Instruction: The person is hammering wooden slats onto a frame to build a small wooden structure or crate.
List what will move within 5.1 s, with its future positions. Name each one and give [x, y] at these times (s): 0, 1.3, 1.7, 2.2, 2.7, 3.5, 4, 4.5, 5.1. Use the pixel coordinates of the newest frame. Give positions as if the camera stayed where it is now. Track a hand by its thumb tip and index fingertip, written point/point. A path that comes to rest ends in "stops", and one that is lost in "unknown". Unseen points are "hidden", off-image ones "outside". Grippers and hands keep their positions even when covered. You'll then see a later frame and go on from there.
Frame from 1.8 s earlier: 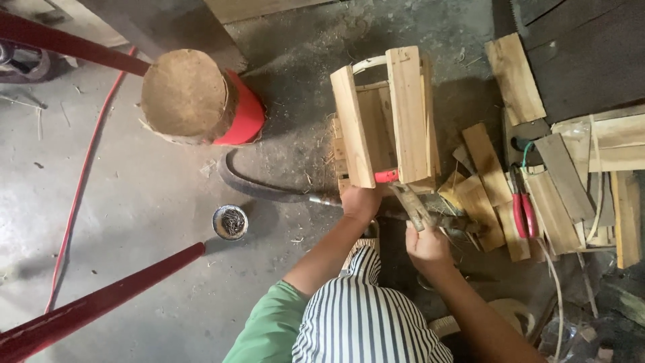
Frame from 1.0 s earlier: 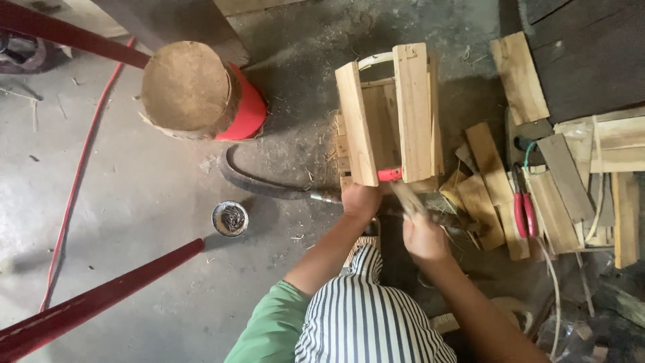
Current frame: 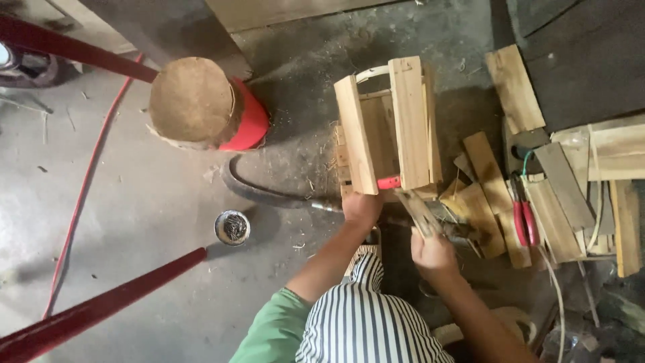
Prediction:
wooden slatted barrel frame: [387, 125] [387, 127] [388, 128] [389, 127] [399, 127] [387, 129] [384, 129] [376, 121] [374, 124]
claw hammer with wooden handle: [423, 224] [472, 220] [482, 204] [477, 208] stops
left hand: [379, 192]/[374, 203] [381, 190]/[371, 201] [381, 194]/[376, 191] [351, 218]/[354, 213] [318, 170]/[313, 155] [362, 157]/[333, 138] [365, 168]/[339, 136] [372, 153]/[331, 138] [365, 167]/[330, 145]
right hand: [409, 234]/[418, 245] [460, 232]/[471, 237] [482, 218]/[488, 212] [420, 178]/[442, 157] [433, 176]/[455, 162] [401, 167]/[431, 138] [409, 173]/[432, 134] [407, 153]/[429, 133] [420, 152]/[431, 136]

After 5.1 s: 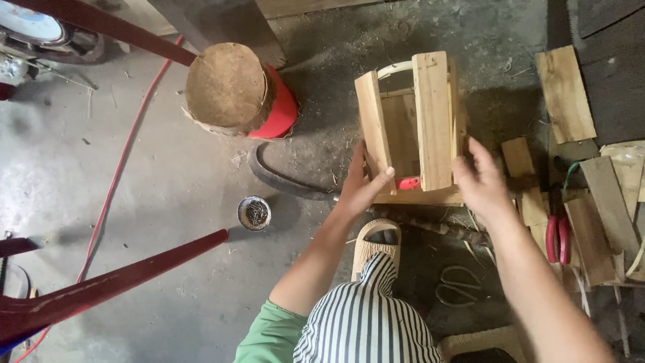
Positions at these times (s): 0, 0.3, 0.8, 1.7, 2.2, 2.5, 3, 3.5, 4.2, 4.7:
wooden slatted barrel frame: [408, 124] [409, 125] [417, 124] [436, 118] [436, 126] [440, 128] [442, 132] [441, 131] stops
left hand: [396, 169]/[360, 142] [365, 159]/[358, 145] [365, 184]/[362, 161] [401, 176]/[386, 158] [402, 184]/[390, 171] [406, 184]/[393, 171] [405, 183]/[391, 176] [403, 184]/[388, 177] [405, 181]/[392, 172] [400, 188]/[388, 171]
right hand: [455, 158]/[468, 141] [468, 184]/[467, 155] [431, 190]/[442, 180] [439, 181]/[445, 172] [423, 194]/[427, 201] [425, 191]/[428, 193] [421, 185]/[426, 192] [425, 186]/[427, 194] [423, 193]/[426, 199] [523, 243]/[531, 235]

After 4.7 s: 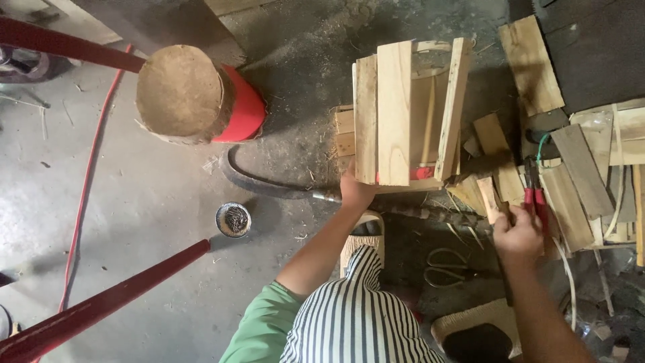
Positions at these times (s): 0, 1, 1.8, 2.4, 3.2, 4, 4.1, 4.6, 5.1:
claw hammer with wooden handle: [491, 203] [450, 225] [428, 212] [434, 214] [496, 197] [490, 202] stops
right hand: [504, 217]/[511, 208] [455, 249]/[456, 245] [426, 225]/[432, 224] [428, 228]/[434, 224] [491, 209]/[501, 209] [405, 184]/[407, 189] [407, 183]/[410, 191] [409, 186]/[411, 196] [399, 195]/[412, 192]

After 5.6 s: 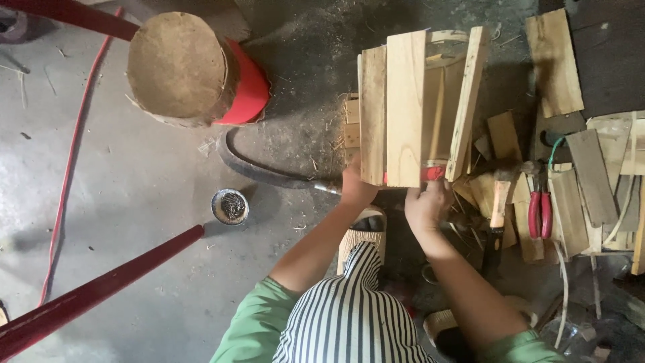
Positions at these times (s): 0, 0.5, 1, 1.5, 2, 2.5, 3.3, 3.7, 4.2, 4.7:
wooden slatted barrel frame: [418, 109] [405, 109] [409, 109] [409, 108] [403, 109] stops
claw hammer with wooden handle: [499, 204] [499, 204] [499, 204] [499, 204] [499, 204] [499, 204] [501, 201] [502, 198] [516, 211] [438, 228]
left hand: [387, 167]/[375, 157] [376, 165]/[366, 157] [374, 160]/[370, 156] [386, 165]/[374, 159] [374, 165]/[361, 156] [375, 171]/[361, 157] [372, 172]/[361, 160] [371, 174]/[364, 158] [379, 172]/[365, 153] [383, 172]/[370, 157]
right hand: [421, 184]/[424, 186] [415, 187]/[421, 188] [399, 186]/[442, 177] [398, 187]/[437, 183] [402, 188]/[458, 169] [499, 242]/[505, 237] [481, 213]/[507, 200] [489, 210]/[504, 202] [503, 223]/[509, 218] [426, 238]/[437, 245]

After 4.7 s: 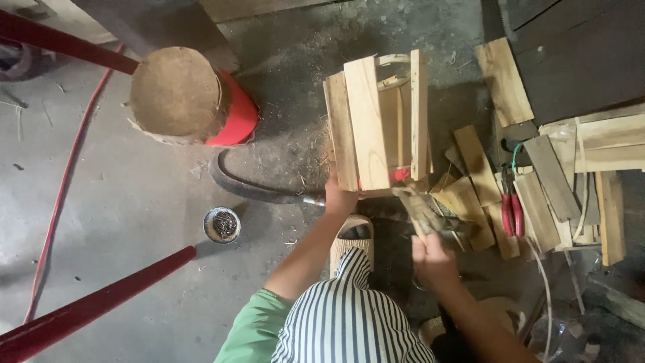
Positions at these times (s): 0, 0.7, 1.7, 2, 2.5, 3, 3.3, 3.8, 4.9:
claw hammer with wooden handle: [420, 229] [404, 215] [404, 216] [404, 215] [404, 215] [404, 216] [404, 216] [406, 216] [492, 202]
right hand: [411, 240]/[422, 246] [396, 223]/[405, 221] [397, 225]/[407, 220] [398, 223]/[408, 220] [397, 225]/[408, 222] [398, 225]/[407, 221] [397, 224]/[406, 222] [397, 223]/[406, 227] [489, 215]/[499, 208]

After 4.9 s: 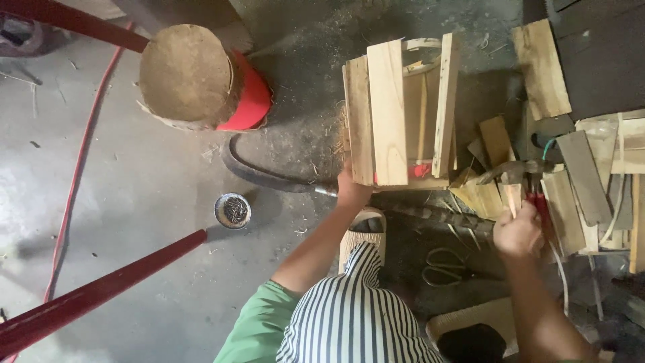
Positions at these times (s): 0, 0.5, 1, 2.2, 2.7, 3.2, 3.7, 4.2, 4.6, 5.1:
wooden slatted barrel frame: [399, 112] [390, 105] [387, 94] [390, 107] [395, 112] [398, 112] [394, 113] [398, 114] [394, 113] [392, 114]
claw hammer with wooden handle: [515, 202] [501, 202] stops
left hand: [369, 169]/[363, 153] [377, 168]/[364, 156] [378, 169]/[367, 152] [365, 167]/[368, 171] [372, 172]/[371, 165] [378, 172]/[366, 161] [370, 170]/[370, 163] [373, 177]/[366, 162] [366, 171]/[359, 161] [368, 174]/[354, 162]
right hand: [511, 214]/[522, 207] [412, 197]/[412, 193] [393, 170]/[392, 173] [381, 175]/[384, 177] [400, 178]/[399, 188] [404, 175]/[406, 185] [397, 173]/[400, 183] [389, 161]/[389, 162] [389, 166]/[403, 179] [505, 214]/[509, 209]

